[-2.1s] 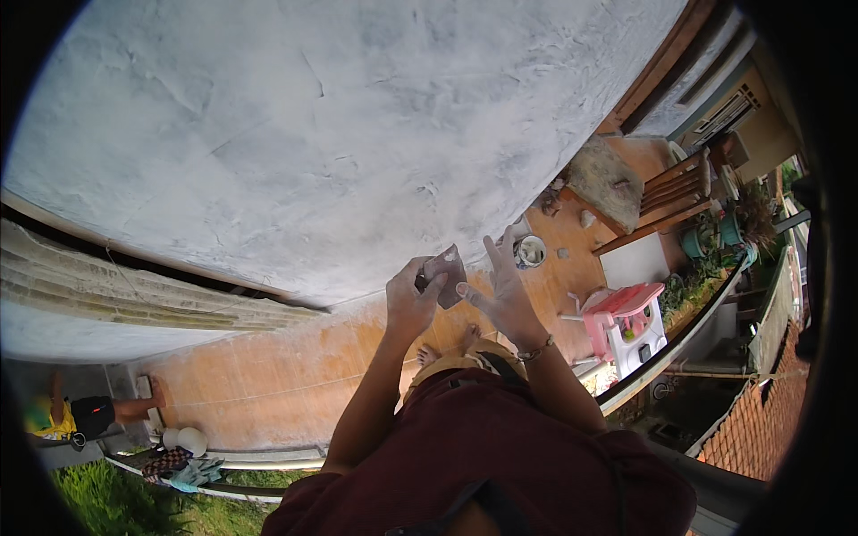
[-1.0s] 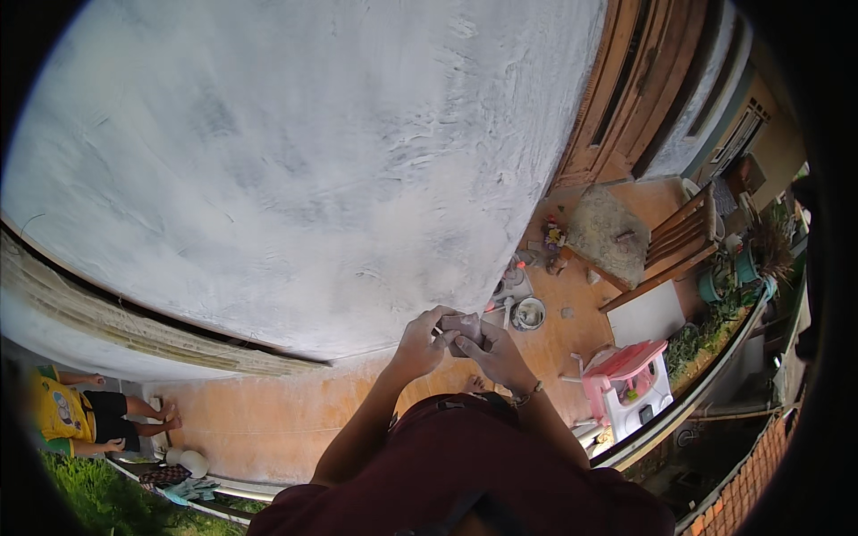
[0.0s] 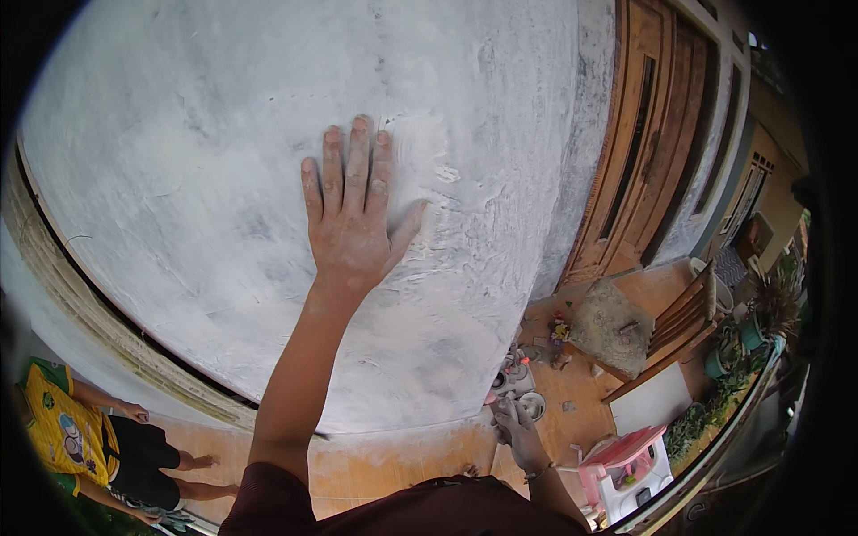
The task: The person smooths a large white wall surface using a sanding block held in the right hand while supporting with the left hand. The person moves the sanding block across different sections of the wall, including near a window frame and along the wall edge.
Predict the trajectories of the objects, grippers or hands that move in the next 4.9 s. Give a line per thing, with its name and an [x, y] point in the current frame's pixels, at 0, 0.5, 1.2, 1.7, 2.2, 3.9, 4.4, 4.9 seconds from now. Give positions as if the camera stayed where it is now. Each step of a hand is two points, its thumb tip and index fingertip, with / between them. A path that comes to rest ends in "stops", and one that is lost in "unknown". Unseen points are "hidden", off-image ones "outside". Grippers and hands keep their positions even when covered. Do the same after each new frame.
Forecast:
sanding block with folded sandpaper: [504, 414] [543, 426] [594, 457] [627, 385] [593, 320] [467, 201] [463, 212] [460, 198]
left hand: [416, 205]/[382, 141] [437, 172]/[379, 114] [454, 320]/[406, 306] [505, 308]/[441, 313] [452, 369]/[402, 391] [508, 310]/[505, 355] [495, 301]/[498, 338] [491, 307]/[491, 341]
right hand: [499, 417]/[497, 407] [535, 426]/[535, 422] [590, 454]/[589, 458] [623, 385]/[623, 386] [598, 311]/[590, 321] [477, 220]/[471, 196] [470, 229]/[467, 208] [470, 212]/[458, 187]

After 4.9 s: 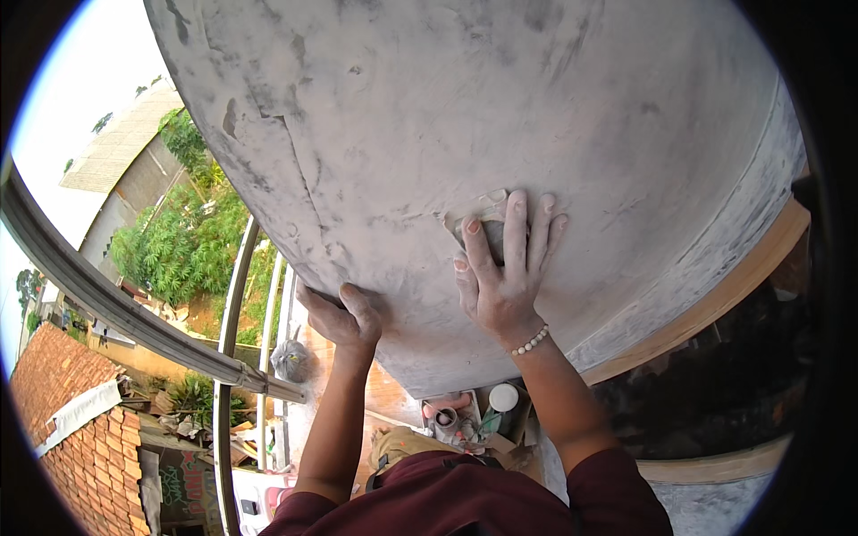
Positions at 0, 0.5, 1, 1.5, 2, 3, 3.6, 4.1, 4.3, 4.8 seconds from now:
sanding block with folded sandpaper: [484, 230] [487, 237] [517, 194] [498, 162] [545, 98] [440, 84] [421, 217] [466, 256] [631, 193] [650, 212]
left hand: [344, 286]/[296, 268] [346, 287]/[298, 269] [348, 288]/[297, 270] [353, 287]/[302, 268] [316, 225]/[298, 186] [309, 252]/[315, 178] [344, 245]/[276, 208] [345, 240]/[258, 215] [344, 240]/[257, 218] [343, 253]/[258, 231]
right hand: [483, 260]/[491, 217] [480, 267]/[482, 230] [496, 234]/[508, 186] [478, 214]/[492, 162] [508, 167]/[532, 108] [422, 168]/[421, 101] [412, 242]/[406, 198] [466, 269]/[476, 230] [591, 210]/[638, 185] [617, 223]/[656, 204]

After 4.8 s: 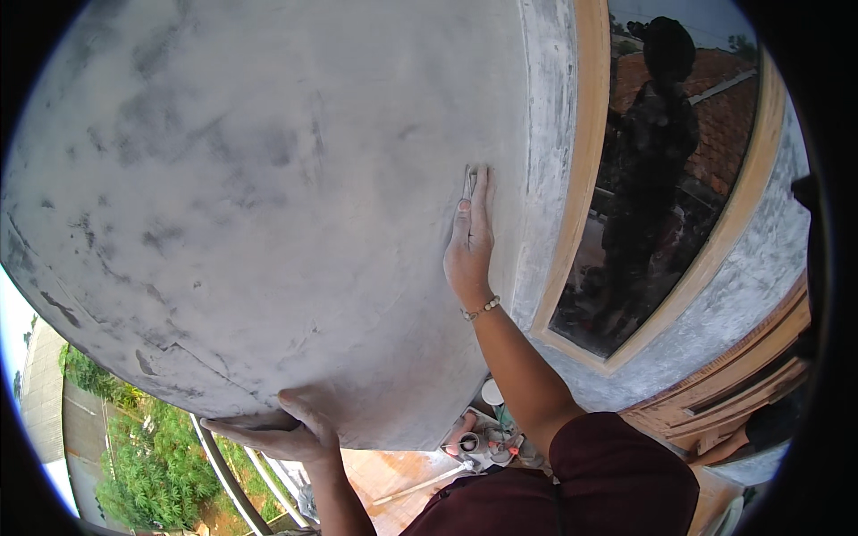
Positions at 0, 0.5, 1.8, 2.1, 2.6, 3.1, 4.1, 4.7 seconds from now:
sanding block with folded sandpaper: [471, 185] [487, 154] hidden hidden hidden hidden hidden hidden
left hand: [278, 397]/[211, 424] [278, 397]/[211, 423] [314, 386]/[252, 389] [318, 390]/[261, 387] [318, 398]/[272, 389] stops
right hand: [452, 215]/[471, 175] [471, 183]/[494, 150] outside [567, 514]/[566, 518] [558, 513]/[563, 510] [559, 513]/[560, 512] [564, 509]/[566, 506] [568, 506]/[568, 506]

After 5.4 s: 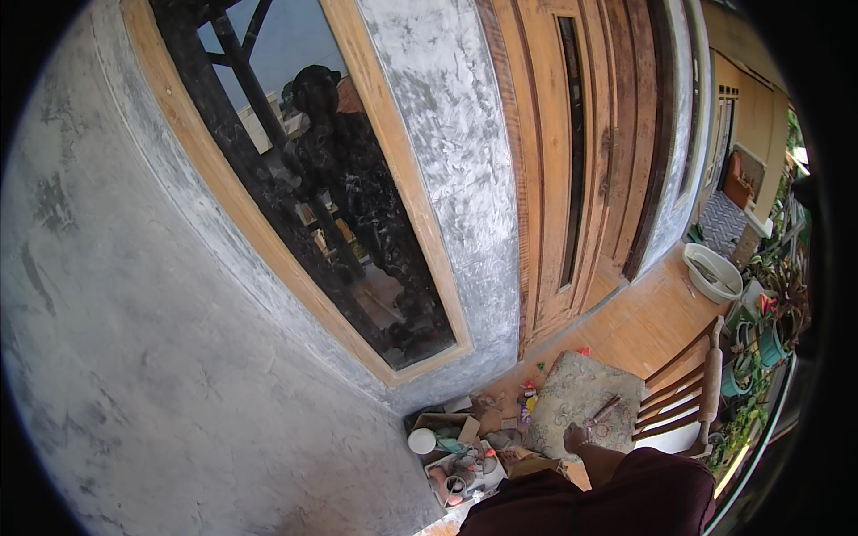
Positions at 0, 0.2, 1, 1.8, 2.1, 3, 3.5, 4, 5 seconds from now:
sanding block with folded sandpaper: hidden hidden hidden hidden hidden [245, 337] [216, 450] [220, 444] [302, 498]
right hand: [564, 433]/[567, 432] [562, 430]/[566, 431] [561, 431]/[565, 432] [559, 430]/[563, 429] [559, 416]/[563, 418] [242, 339]/[238, 316] [218, 451]/[190, 426] [221, 448]/[193, 424] [315, 505]/[288, 488]

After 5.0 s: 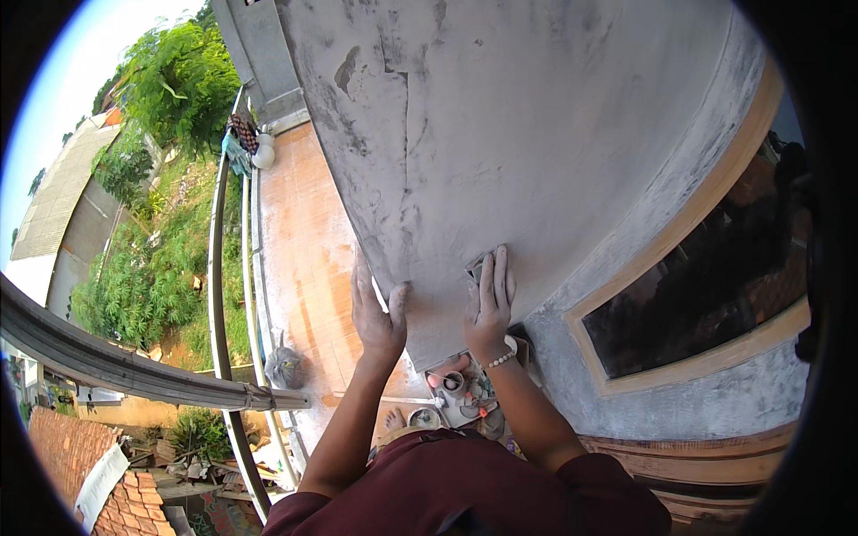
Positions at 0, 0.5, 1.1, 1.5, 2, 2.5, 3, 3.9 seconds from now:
sanding block with folded sandpaper: [481, 269] [524, 356] [505, 378] [506, 394] [432, 397] [309, 385] [310, 335] [313, 226]
left hand: [399, 288]/[361, 259] [433, 384]/[429, 376] [507, 365]/[515, 367] [506, 376]/[516, 377] [430, 394]/[444, 386] [313, 388]/[326, 382] [305, 339]/[309, 336] [318, 223]/[324, 211]
right hand: [473, 283]/[491, 253] [540, 358]/[523, 341] [495, 405]/[518, 370] [493, 418]/[515, 373] [421, 424]/[432, 376] [312, 382]/[315, 353] [318, 335]/[316, 316] [306, 235]/[314, 205]

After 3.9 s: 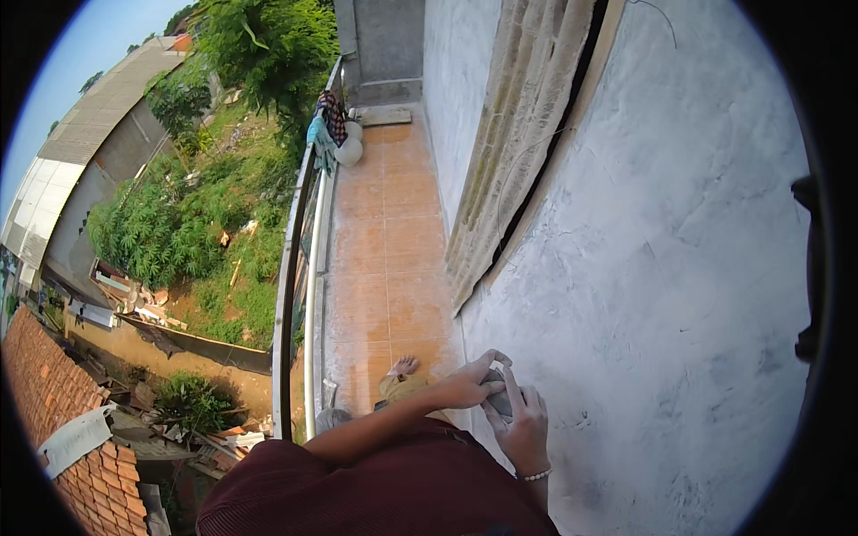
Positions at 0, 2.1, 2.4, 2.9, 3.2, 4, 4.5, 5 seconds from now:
sanding block with folded sandpaper: [499, 393] [654, 341] [712, 465] [692, 516] [649, 436] outside outside outside
left hand: [503, 386]/[509, 365] [609, 326]/[669, 226] [596, 319]/[655, 218] [590, 320]/[640, 212] [592, 326]/[639, 215] [599, 432]/[666, 340] [598, 444]/[662, 344] [594, 440]/[667, 353]
right hand: [489, 407]/[512, 370] [644, 354]/[673, 343] [684, 434]/[717, 443] [679, 481]/[701, 499] [641, 434]/[671, 439] [666, 511]/[687, 524] [652, 522]/[671, 529] outside

